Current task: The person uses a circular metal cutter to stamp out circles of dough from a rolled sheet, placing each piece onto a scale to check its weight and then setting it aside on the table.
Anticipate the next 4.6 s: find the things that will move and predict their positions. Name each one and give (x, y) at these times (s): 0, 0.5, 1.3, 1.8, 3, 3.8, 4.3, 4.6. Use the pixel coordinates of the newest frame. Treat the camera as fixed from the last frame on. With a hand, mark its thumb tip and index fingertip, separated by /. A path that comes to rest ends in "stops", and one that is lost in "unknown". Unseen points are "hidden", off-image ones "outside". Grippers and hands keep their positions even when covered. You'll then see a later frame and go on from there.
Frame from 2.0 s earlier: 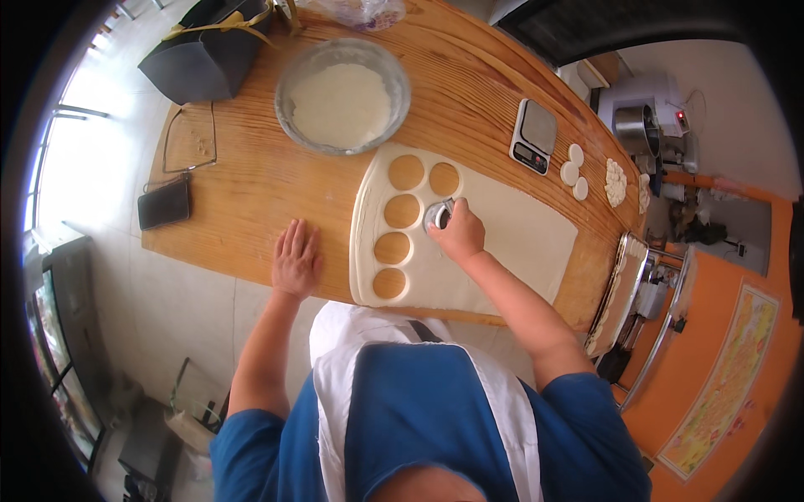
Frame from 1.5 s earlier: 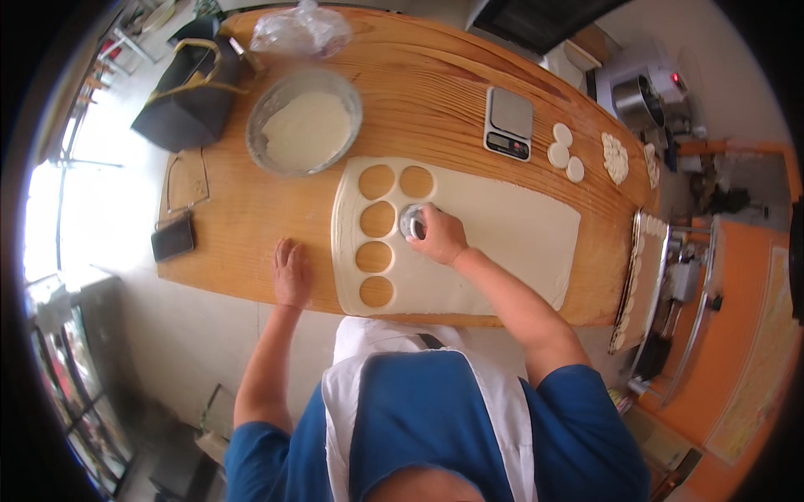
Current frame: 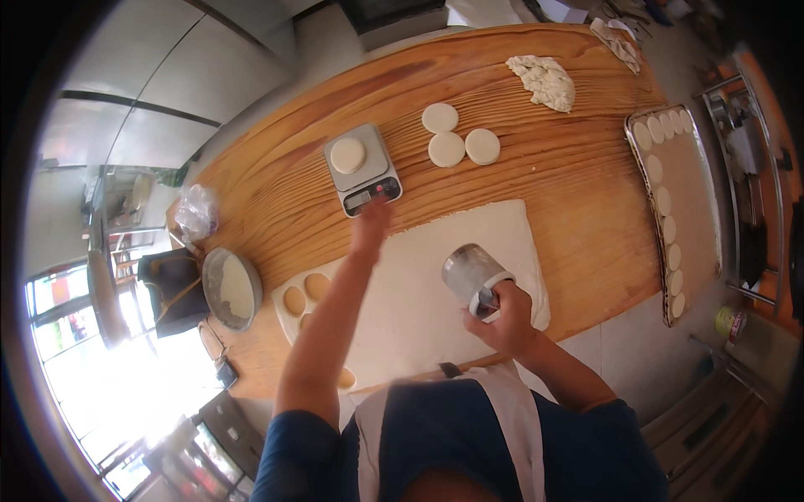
round metal dough cutter: (475, 277) (442, 273) (487, 252) (480, 266) (470, 283) (469, 280) (465, 281) (462, 284)
round dough disc: hidden hidden (451, 223) (463, 175) (356, 154) (350, 157) (414, 134) (430, 126)
left hand: (387, 207)/(389, 202) (418, 245)/(438, 239) (444, 214)/(450, 203) (403, 163)/(395, 145) (337, 156)/(335, 149) (329, 150)/(321, 139) (402, 140)/(400, 145) (408, 189)/(406, 180)
right hand: (466, 315)/(483, 299) (438, 308)/(450, 287) (481, 285)/(499, 267) (473, 294)/(492, 279) (465, 308)/(484, 291) (465, 306)/(483, 287) (461, 307)/(478, 288) (459, 310)/(476, 290)

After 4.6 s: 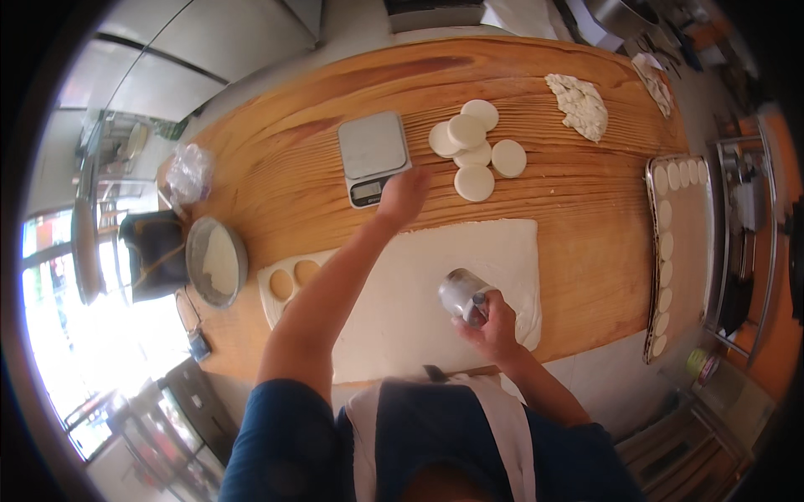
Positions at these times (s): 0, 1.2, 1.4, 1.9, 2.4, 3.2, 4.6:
round metal dough cutter: (464, 295) (341, 334) (348, 332) (355, 348) (364, 357) (346, 389) (519, 173)
left hand: (423, 187)/(423, 177) (271, 332)/(253, 339) (273, 333)/(254, 340) (270, 329)/(252, 337) (272, 331)/(253, 339) (311, 367)/(340, 353) (338, 139)/(340, 125)
right hand: (457, 321)/(477, 304) (344, 349)/(348, 329) (349, 342)/(353, 325) (358, 361)/(361, 343) (366, 371)/(367, 353) (354, 412)/(357, 399) (501, 194)/(532, 183)

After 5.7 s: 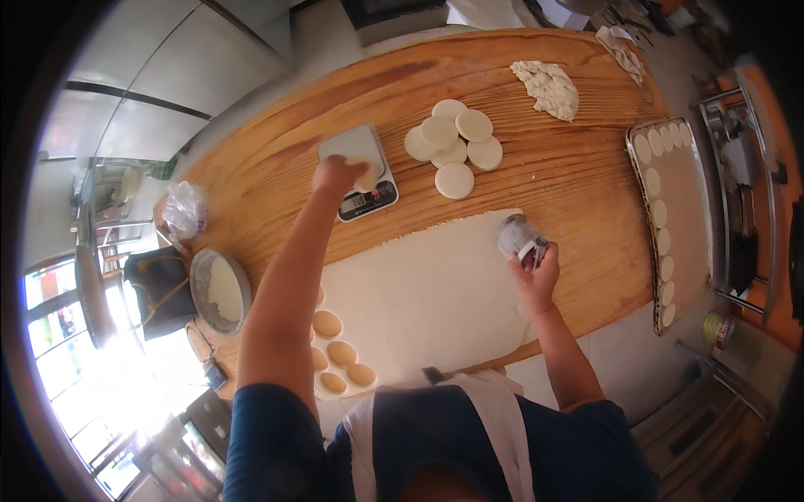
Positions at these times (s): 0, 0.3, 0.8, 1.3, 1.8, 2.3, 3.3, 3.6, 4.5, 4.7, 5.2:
round metal dough cutter: (519, 240) (486, 259) (350, 285) (348, 272) (348, 273) (366, 301) (381, 330) (381, 330) (402, 361) (406, 358) (397, 355)
round dough disc: (364, 177) (406, 156) (489, 122) stops
left hand: (370, 167)/(355, 165) (401, 154)/(405, 152) (288, 356)/(266, 350) (293, 356)/(273, 348) stops
right hand: (509, 256)/(532, 249) (475, 283)/(499, 271) (350, 299)/(361, 274) (343, 282)/(353, 257) (355, 287)/(349, 264) (364, 313)/(374, 291) (378, 342)/(388, 325) (391, 346)/(384, 329) (401, 372)/(405, 358) (416, 377)/(409, 364) (416, 370)/(402, 364)

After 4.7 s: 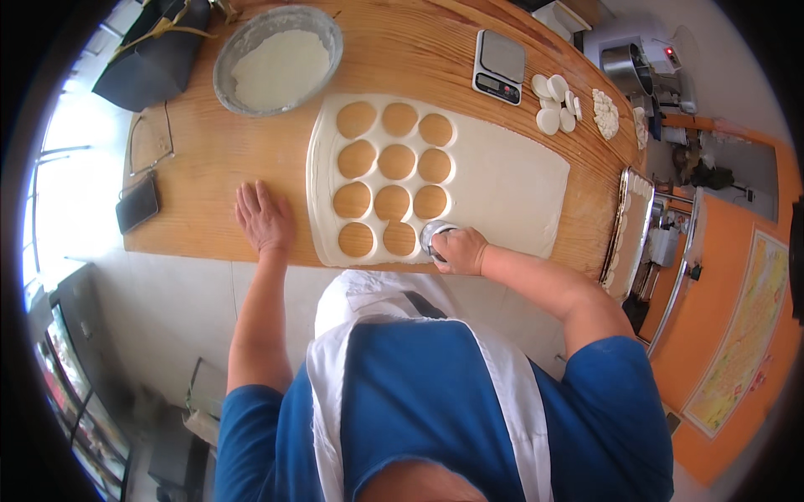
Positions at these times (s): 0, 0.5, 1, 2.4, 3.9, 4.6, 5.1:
round metal dough cutter: (438, 238) (429, 232) (474, 240) (583, 134) (560, 192) (532, 201) (535, 217)
left hand: (278, 197)/(256, 180) (350, 235)/(357, 218) (447, 222)/(455, 225) (417, 46)/(413, 40) (417, 131)/(412, 104) (479, 229)/(478, 187) (472, 234)/(467, 190)
right hand: (439, 263)/(440, 246) (441, 255)/(432, 244) (475, 253)/(488, 243) (575, 140)/(588, 140) (555, 198)/(566, 200) (523, 214)/(541, 210) (529, 226)/(543, 226)

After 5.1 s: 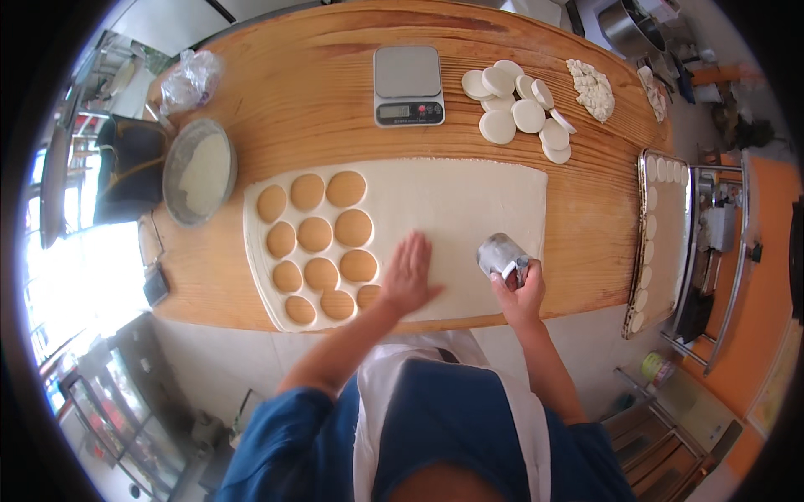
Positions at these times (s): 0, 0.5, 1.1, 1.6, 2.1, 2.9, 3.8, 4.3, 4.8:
round metal dough cutter: (502, 259) (500, 260) (506, 271) (512, 277) (513, 272) (500, 285) (514, 290) (510, 299) (505, 301)
left hand: (440, 285)/(423, 238) (431, 257)/(410, 215) (451, 274)/(439, 231) (429, 218)/(416, 172) (441, 204)/(438, 158) (430, 319)/(441, 277) (461, 184)/(458, 137) (436, 198)/(441, 151) (437, 325)/(452, 285)
right hand: (493, 273)/(517, 268) (492, 277)/(515, 269) (497, 287)/(518, 279) (502, 296)/(523, 287) (502, 290)/(523, 283) (490, 304)/(512, 295) (504, 305)/(525, 301) (498, 316)/(520, 311) (495, 317)/(515, 311)

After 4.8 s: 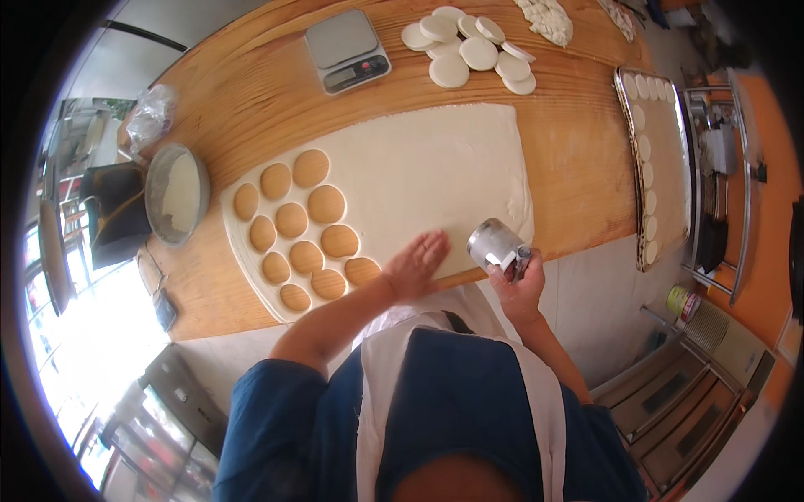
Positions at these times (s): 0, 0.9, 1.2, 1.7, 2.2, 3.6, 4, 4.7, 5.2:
round metal dough cutter: (499, 248) (359, 147) (358, 149) (372, 145) (366, 234) (482, 214) (485, 217) (399, 207) (373, 184)
round dough disc: hidden hidden hidden hidden (331, 224) (343, 36) (357, 53) (464, 55) (464, 55)
left hand: (437, 287)/(444, 243) (237, 279)/(219, 274) (241, 281)/(221, 278) (238, 276)/(219, 273) (344, 223)/(359, 220) (337, 46)/(316, 29) (349, 58)/(330, 58) (235, 279)/(216, 289) unknown
right hand: (490, 267)/(512, 257) (353, 160)/(368, 134) (356, 159)/(367, 134) (369, 154)/(386, 132) (368, 267)/(379, 242) (481, 237)/(497, 215) (481, 239)/(499, 221) (395, 230)/(414, 203) (368, 199)/(383, 173)

